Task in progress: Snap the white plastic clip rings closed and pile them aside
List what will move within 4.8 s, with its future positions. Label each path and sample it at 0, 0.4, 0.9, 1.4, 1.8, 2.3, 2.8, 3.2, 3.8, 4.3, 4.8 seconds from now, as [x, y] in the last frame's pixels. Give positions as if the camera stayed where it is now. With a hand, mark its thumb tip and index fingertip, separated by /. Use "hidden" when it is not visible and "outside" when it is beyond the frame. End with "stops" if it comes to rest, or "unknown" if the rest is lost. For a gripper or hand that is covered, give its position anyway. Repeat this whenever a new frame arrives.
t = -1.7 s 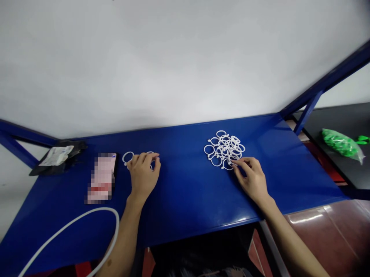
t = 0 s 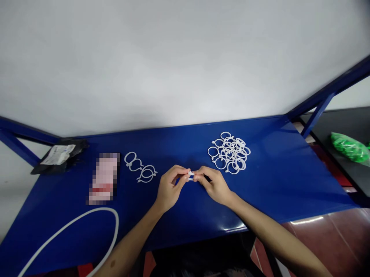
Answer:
white plastic clip ring: [190, 176] [191, 177] [201, 163] [215, 146] [212, 143] [212, 143] [212, 143] [212, 143] hidden hidden hidden
white plastic clip ring: [149, 171] [149, 171] [149, 171] [159, 168] [171, 166] [187, 178] [189, 174] [190, 177] [221, 152] hidden hidden
white plastic clip ring: [146, 175] [146, 175] [146, 175] [146, 175] [146, 175] [146, 175] [146, 175] [146, 175] [154, 171] [160, 167] [170, 166]
left hand: [189, 175]/[191, 173] [189, 176]/[191, 175] [175, 166]/[179, 160] [166, 170]/[169, 162] [171, 173]/[178, 166] [186, 177]/[188, 173] [186, 174]/[188, 170] [188, 177]/[191, 175] [161, 164]/[155, 159] [165, 169]/[168, 163] [173, 171]/[179, 165]
right hand: [196, 176]/[194, 180] [197, 176]/[194, 181] [201, 165]/[198, 165] [213, 150]/[212, 148] [210, 156]/[208, 152] [191, 181]/[190, 180] [193, 176]/[192, 174] [193, 178]/[192, 181] [215, 152]/[211, 149] [219, 144]/[218, 143] [218, 150]/[216, 145]

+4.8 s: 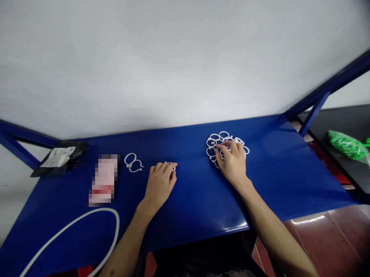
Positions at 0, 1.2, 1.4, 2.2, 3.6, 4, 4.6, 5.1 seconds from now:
white plastic clip ring: [170, 166] [189, 172] [191, 173] [189, 177] hidden hidden hidden hidden
white plastic clip ring: [130, 158] [130, 158] [130, 158] [130, 158] [133, 160] [157, 164] [186, 175] [186, 177]
left hand: [173, 171]/[179, 166] [185, 173]/[187, 176] [188, 175]/[189, 178] [186, 176]/[188, 177] [145, 163]/[142, 160] [161, 163]/[162, 158] [182, 176]/[182, 171] [184, 174]/[184, 170]
right hand: [217, 150]/[215, 145] [198, 175]/[191, 171] [198, 172]/[194, 165] [194, 180]/[190, 179] [231, 158]/[229, 153] [193, 175]/[188, 168] [188, 176]/[188, 177] [189, 176]/[188, 178]

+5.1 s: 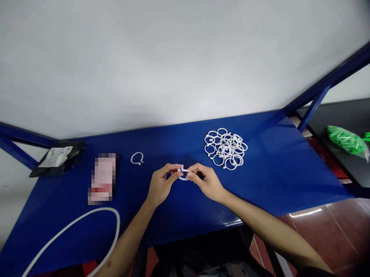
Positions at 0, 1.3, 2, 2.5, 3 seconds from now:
white plastic clip ring: [184, 174] [232, 151] hidden hidden hidden
white plastic clip ring: [137, 158] [138, 159] [164, 161] [188, 174] [189, 174]
left hand: [182, 171]/[182, 167] [138, 163]/[140, 153] [165, 164]/[167, 163] [185, 174]/[186, 172] [185, 174]/[188, 171]
right hand: [187, 173]/[186, 176] [230, 148]/[229, 147] [215, 159]/[211, 155] [191, 173]/[188, 172] [191, 174]/[190, 177]

